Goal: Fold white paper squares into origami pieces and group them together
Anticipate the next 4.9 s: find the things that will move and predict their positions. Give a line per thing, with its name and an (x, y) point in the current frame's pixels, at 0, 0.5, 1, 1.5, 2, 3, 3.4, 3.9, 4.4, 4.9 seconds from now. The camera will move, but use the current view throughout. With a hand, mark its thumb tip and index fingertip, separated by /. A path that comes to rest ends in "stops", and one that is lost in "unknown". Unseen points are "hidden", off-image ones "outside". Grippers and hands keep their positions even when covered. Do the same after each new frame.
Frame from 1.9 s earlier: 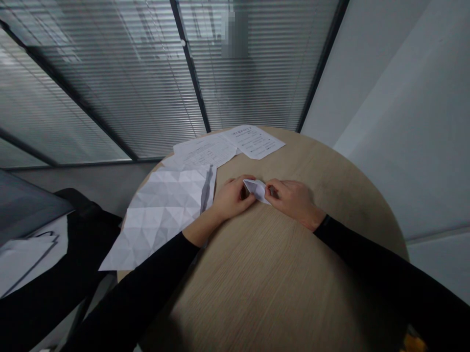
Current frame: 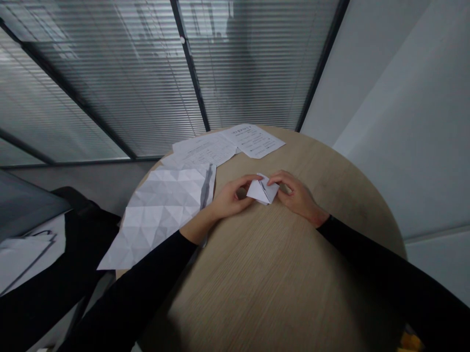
white origami paper boat: (263, 190) (262, 190) (262, 186) (261, 184) (264, 181) (260, 193) (259, 194) (258, 196) (258, 202) (259, 203)
left hand: (256, 198)/(262, 180) (258, 191)/(256, 178) (259, 194)/(260, 190) (258, 196)/(259, 193) (251, 179)/(250, 180) (261, 201)/(258, 182) (257, 200)/(257, 182) (260, 197)/(259, 186) (262, 202)/(260, 199) (263, 206)/(261, 196)
right hand: (277, 190)/(267, 187) (269, 193)/(268, 188) (267, 190)/(266, 194) (266, 192)/(265, 195) (278, 177)/(278, 178) (271, 185)/(269, 183) (269, 186)/(268, 185) (264, 197)/(264, 188) (262, 199)/(270, 199) (265, 200)/(268, 203)

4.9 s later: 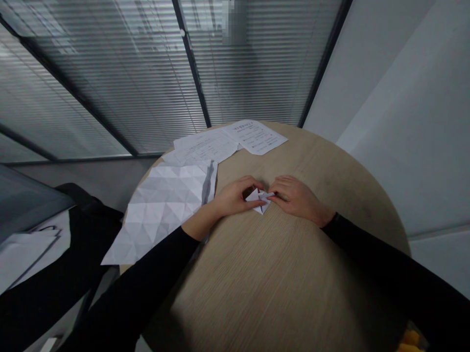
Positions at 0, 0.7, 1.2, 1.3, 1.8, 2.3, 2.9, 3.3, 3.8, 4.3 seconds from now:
white origami paper boat: (261, 199) (266, 197) (265, 199) (265, 199) (265, 197) (266, 197) (266, 198) (266, 198) (269, 191) (273, 177)
left hand: (265, 203)/(263, 193) (263, 197)/(263, 200) (264, 199)/(261, 202) (264, 199)/(259, 203) (263, 200)/(258, 201) (263, 199)/(257, 200) (264, 201)/(254, 201) (263, 202)/(256, 203) (260, 193)/(264, 190) (249, 176)/(245, 180)
right hand: (267, 197)/(270, 200) (269, 201)/(275, 199) (270, 198)/(272, 201) (269, 199)/(272, 201) (270, 199)/(274, 201) (270, 199)/(278, 201) (271, 201)/(277, 203) (273, 201)/(279, 203) (277, 194)/(276, 196) (292, 180)/(292, 181)

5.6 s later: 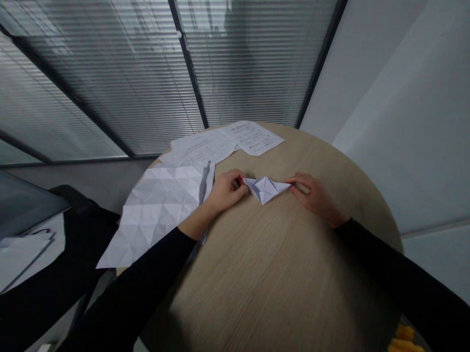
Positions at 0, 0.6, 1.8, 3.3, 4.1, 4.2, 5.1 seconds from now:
white origami paper boat: (265, 189) (267, 189) (276, 182) (287, 171) (316, 158) stops
left hand: (245, 186)/(246, 185) (250, 187)/(255, 187) (246, 181)/(249, 176) (252, 189)/(254, 181) (252, 189)/(254, 183) (253, 190)/(254, 182) (235, 177)/(229, 163)
right hand: (288, 186)/(282, 186) (281, 191)/(278, 187) (291, 185)/(292, 172) (299, 175)/(294, 174) (310, 172)/(308, 160) (295, 182)/(289, 171) (270, 197)/(265, 179)

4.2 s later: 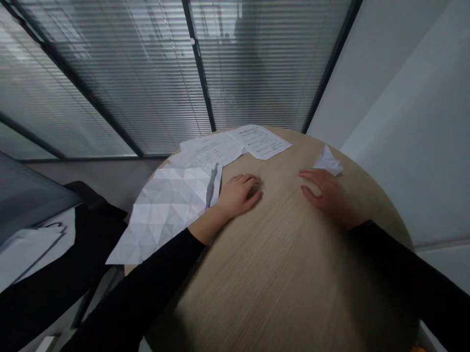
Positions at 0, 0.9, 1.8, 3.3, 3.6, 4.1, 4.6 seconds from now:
creased white paper sheet: (165, 211) (165, 211) (187, 208) (272, 203) stops
left hand: (260, 194)/(261, 185) (243, 179)/(237, 166) (212, 171)/(207, 175) (259, 192)/(254, 178) (262, 197)/(257, 180) (263, 201)/(259, 182) (265, 209)/(263, 186)
right hand: (302, 187)/(297, 176) (277, 201)/(272, 182) (277, 201)/(271, 183) (287, 190)/(283, 171) (279, 200)/(272, 182) (278, 207)/(273, 185) (277, 208)/(274, 186)

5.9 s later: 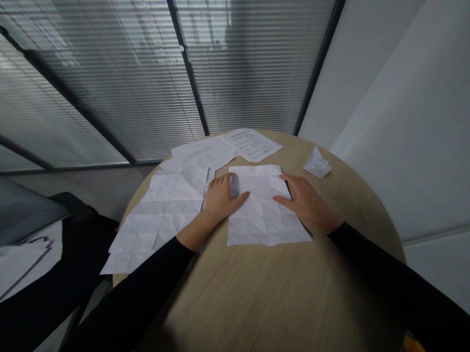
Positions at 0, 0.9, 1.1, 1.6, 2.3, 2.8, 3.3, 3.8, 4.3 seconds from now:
creased white paper sheet: (261, 203) (270, 187) (270, 189) (266, 199) (266, 191) (266, 189) (261, 182) (262, 184) (274, 196)
left hand: (247, 193)/(234, 176) (231, 173)/(232, 170) (240, 200)/(238, 185) (247, 225)/(256, 206) (249, 211)/(258, 211) (245, 188)/(232, 202) (247, 194)/(235, 182) (237, 191)/(238, 171) (242, 200)/(245, 199)
right hand: (276, 197)/(276, 177) (317, 171)/(314, 177) (306, 180)/(303, 179) (289, 220)/(278, 206) (291, 205)/(279, 201) (286, 196)/(286, 192) (281, 194)/(284, 177) (278, 189)/(286, 165) (274, 193)/(278, 168)

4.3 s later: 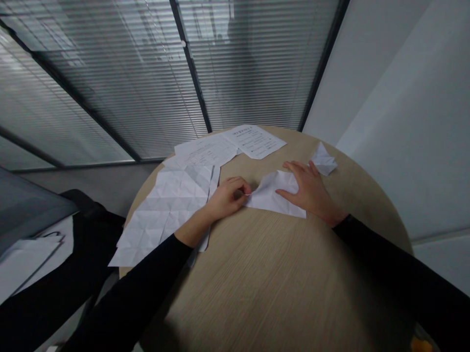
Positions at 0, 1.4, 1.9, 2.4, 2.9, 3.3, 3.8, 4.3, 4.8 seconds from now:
creased white paper sheet: (277, 193) (272, 198) (266, 203) (266, 200) (268, 206) (269, 204) (268, 201) (265, 197) (267, 195)
left hand: (245, 197)/(248, 196) (241, 191)/(242, 191) (251, 188)/(254, 189) (253, 193)/(255, 187) (253, 206)/(257, 192) (249, 189)/(248, 187) (252, 198)/(258, 191) (259, 205)/(256, 186) (260, 213)/(254, 182)
right hand: (277, 190)/(281, 164) (287, 194)/(276, 189) (291, 199)/(275, 197) (283, 201)/(273, 187) (282, 190)/(280, 184) (285, 187)/(281, 183) (282, 194)/(271, 186) (272, 207)/(269, 182) (275, 195)/(276, 173)

